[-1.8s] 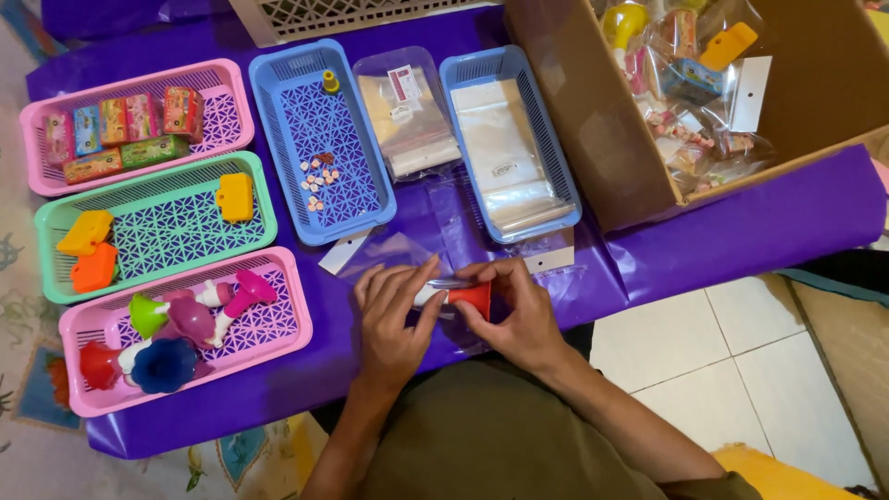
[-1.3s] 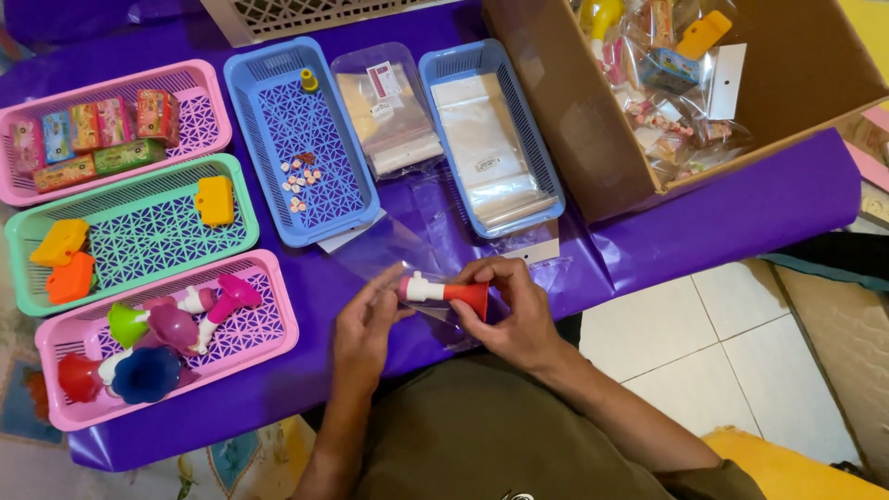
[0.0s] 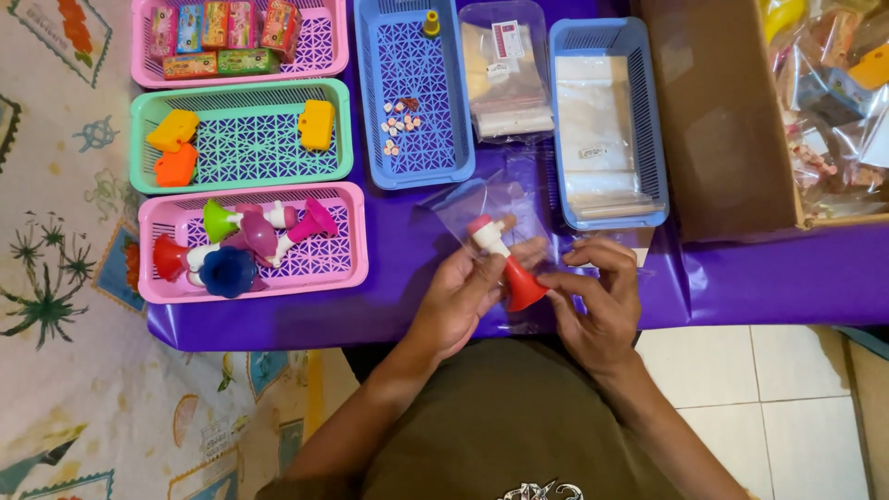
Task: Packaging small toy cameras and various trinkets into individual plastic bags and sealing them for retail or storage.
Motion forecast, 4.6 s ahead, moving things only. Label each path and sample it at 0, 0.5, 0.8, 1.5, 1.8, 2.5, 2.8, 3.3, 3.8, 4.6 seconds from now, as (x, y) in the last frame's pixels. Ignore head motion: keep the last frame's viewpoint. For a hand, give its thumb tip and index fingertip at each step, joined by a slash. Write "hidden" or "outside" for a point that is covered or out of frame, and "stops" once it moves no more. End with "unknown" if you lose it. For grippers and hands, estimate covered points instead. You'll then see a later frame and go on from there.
red and white toy trumpet: (506, 264) (514, 258) (518, 253) (498, 268) (520, 241) (502, 266) (496, 266) (500, 262) (482, 288) (505, 278)
clear plastic bag with white header: (489, 239) (506, 236) (502, 228) (460, 229) (506, 220) (499, 240) (495, 236) (499, 232) (455, 228) (472, 226)
left hand: (502, 255)/(510, 221) (493, 258)/(496, 248) (496, 270)/(496, 243) (508, 269)/(515, 222) (516, 285)/(498, 261) (508, 298)/(495, 278) (502, 299)/(493, 284) (500, 291)/(496, 280) (459, 231)/(460, 191) (513, 284)/(531, 257)
right hand: (546, 282)/(544, 275) (543, 281)/(546, 278) (539, 279)/(541, 281) (539, 282)/(540, 271) (545, 273)/(554, 263) (520, 280)/(535, 250) (514, 285)/(522, 272) (518, 280)/(527, 272) (510, 303)/(510, 309) (520, 308)/(527, 309)

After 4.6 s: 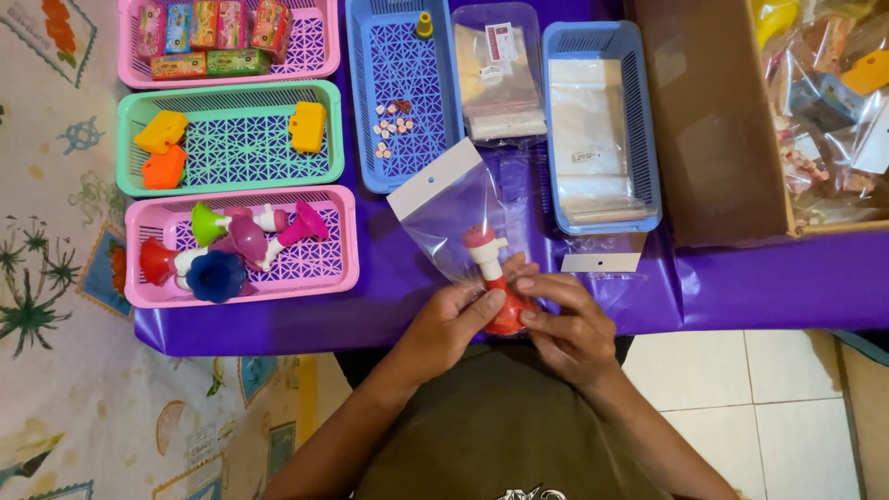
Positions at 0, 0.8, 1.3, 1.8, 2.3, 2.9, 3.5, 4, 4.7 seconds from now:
red and white toy trumpet: (495, 283) (483, 292) (489, 294) (472, 287) (470, 282) (469, 281) (457, 261) stops
clear plastic bag with white header: (461, 231) (457, 250) (460, 270) (448, 268) (447, 265) (450, 271) (445, 263) stops
left hand: (502, 290)/(522, 262) (483, 248)/(503, 216) (499, 284)/(541, 264) (476, 269)/(507, 255) (473, 266)/(493, 259) (472, 256)/(506, 256) (447, 240)/(489, 226) stops
right hand: (510, 313)/(516, 315) (508, 314)/(515, 316) (527, 308)/(531, 307) (517, 297)/(523, 300) (508, 305)/(508, 307) (509, 305)/(519, 297) (512, 281)/(513, 270) (484, 300)/(493, 293) (480, 310)/(486, 296)

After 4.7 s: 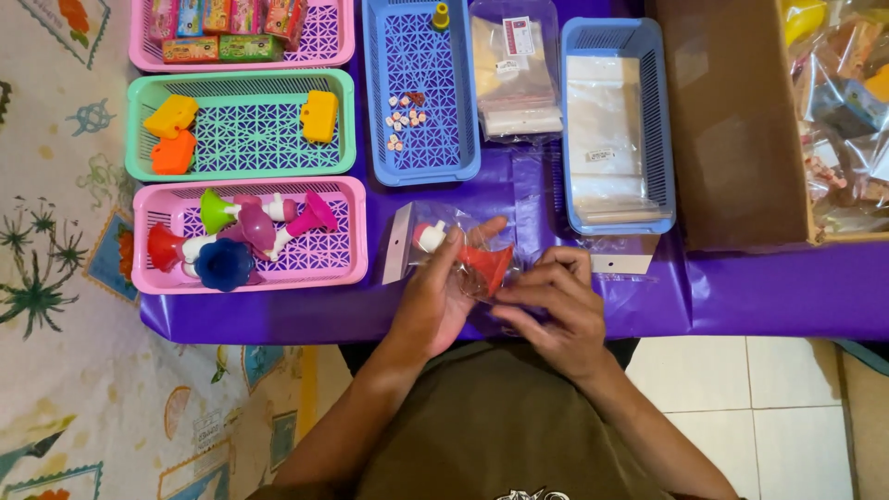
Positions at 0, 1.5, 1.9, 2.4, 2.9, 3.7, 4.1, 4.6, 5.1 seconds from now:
red and white toy trumpet: (467, 256) (481, 263) (486, 271) (475, 263) (462, 265) (450, 257) (446, 246) stops
clear plastic bag with white header: (456, 257) (457, 249) (464, 256) (464, 255) (462, 259) (457, 255) (453, 244) (455, 244) (444, 241)
left hand: (455, 234)/(494, 221) (471, 242)/(503, 216) (481, 247)/(514, 217) (466, 240)/(502, 214) (447, 231)/(490, 209) (434, 223)/(472, 193) (422, 214)/(462, 179) (427, 214)/(461, 179) (425, 221)/(448, 174)
right hand: (491, 307)/(498, 293) (493, 301)/(502, 282) (493, 320)/(491, 275) (521, 280)/(555, 253) (536, 287)/(550, 290) (527, 281)/(539, 281) (494, 313)/(514, 272) (505, 301)/(517, 289) (506, 289)/(513, 251)

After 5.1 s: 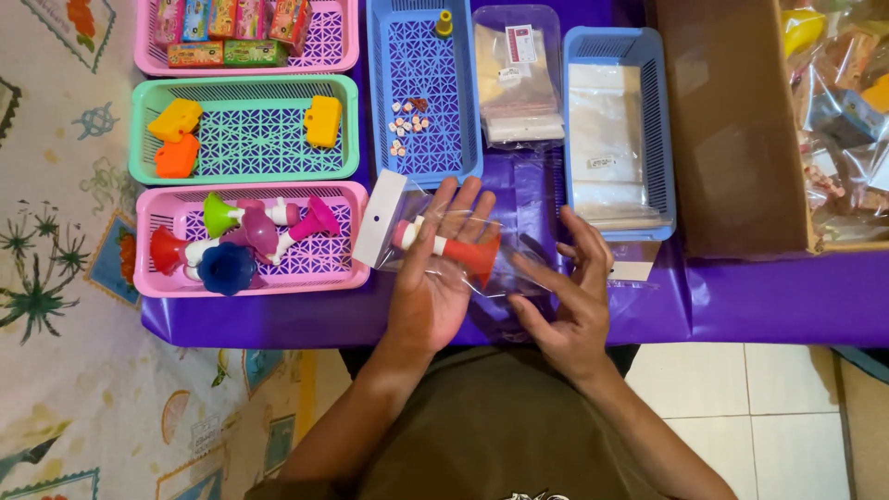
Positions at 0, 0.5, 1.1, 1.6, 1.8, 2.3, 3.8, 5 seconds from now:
red and white toy trumpet: (447, 247) (465, 263) (494, 260) (498, 301) (493, 300) (498, 299) (505, 303) (497, 299)
clear plastic bag with white header: (447, 247) (456, 256) (480, 260) (489, 302) (502, 292) (497, 293) (499, 298) (491, 294)
left hand: (429, 227)/(452, 181) (460, 256)/(467, 191) (341, 270)/(430, 193) (501, 338)/(508, 257) (494, 338)/(504, 252) (488, 314)/(474, 237) (499, 286)/(487, 265) (471, 275)/(466, 277)
right hand: (509, 295)/(517, 258) (500, 304)/(506, 284) (542, 290)/(542, 276) (514, 322)/(508, 297) (546, 296)/(574, 223) (525, 287)/(530, 285) (536, 286)/(538, 285) (543, 278)/(550, 287)

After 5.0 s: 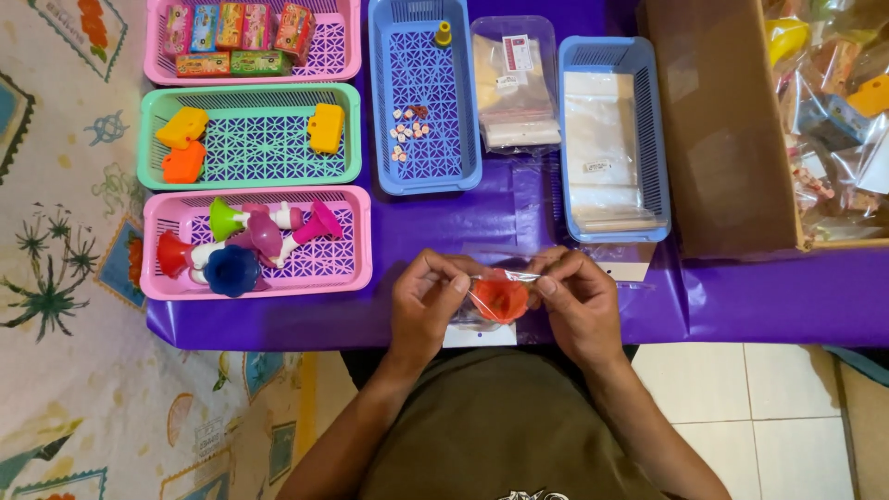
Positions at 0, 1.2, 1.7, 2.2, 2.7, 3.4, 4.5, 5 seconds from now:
red and white toy trumpet: (497, 299) (499, 307) (502, 312) (494, 317) (495, 327) (498, 308) (497, 292) (498, 293)
clear plastic bag with white header: (492, 294) (497, 302) (497, 302) (486, 313) (489, 325) (498, 299) (496, 288) (494, 289)
left hand: (472, 276)/(467, 278) (480, 291)/(456, 232) (485, 292)/(471, 245) (477, 289)/(476, 275) (476, 301)/(478, 288) (474, 290)/(485, 278) (464, 260)/(471, 245) (464, 262)/(473, 244)
right hand: (542, 279)/(549, 288) (536, 284)/(544, 290) (530, 281)/(538, 269) (479, 271)/(474, 274) (481, 280)/(477, 286) (569, 247)/(573, 251) (667, 274)/(662, 263) (692, 265)/(687, 246)

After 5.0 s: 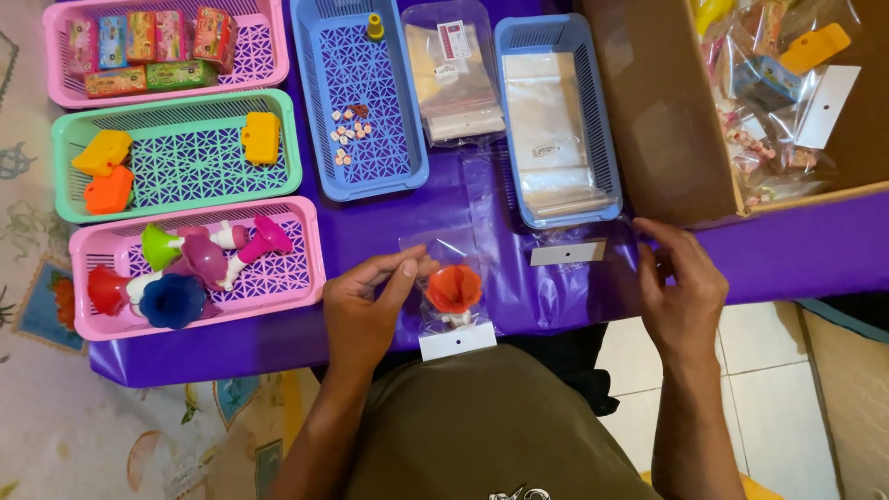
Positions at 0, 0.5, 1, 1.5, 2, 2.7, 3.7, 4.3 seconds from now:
left hand: (415, 265)/(423, 246) (412, 261)/(423, 249) (420, 266)/(428, 249) (418, 267)/(427, 250) (415, 272)/(427, 256) (431, 282)/(432, 248) (429, 274)/(431, 265) (415, 269)/(431, 264)
right hand: (645, 241)/(638, 223) (638, 239)/(637, 227) (613, 248)/(617, 233) (607, 237)/(618, 209) (476, 284)/(472, 250) (479, 272)/(474, 263) (491, 256)/(487, 253) (491, 261)/(485, 263)

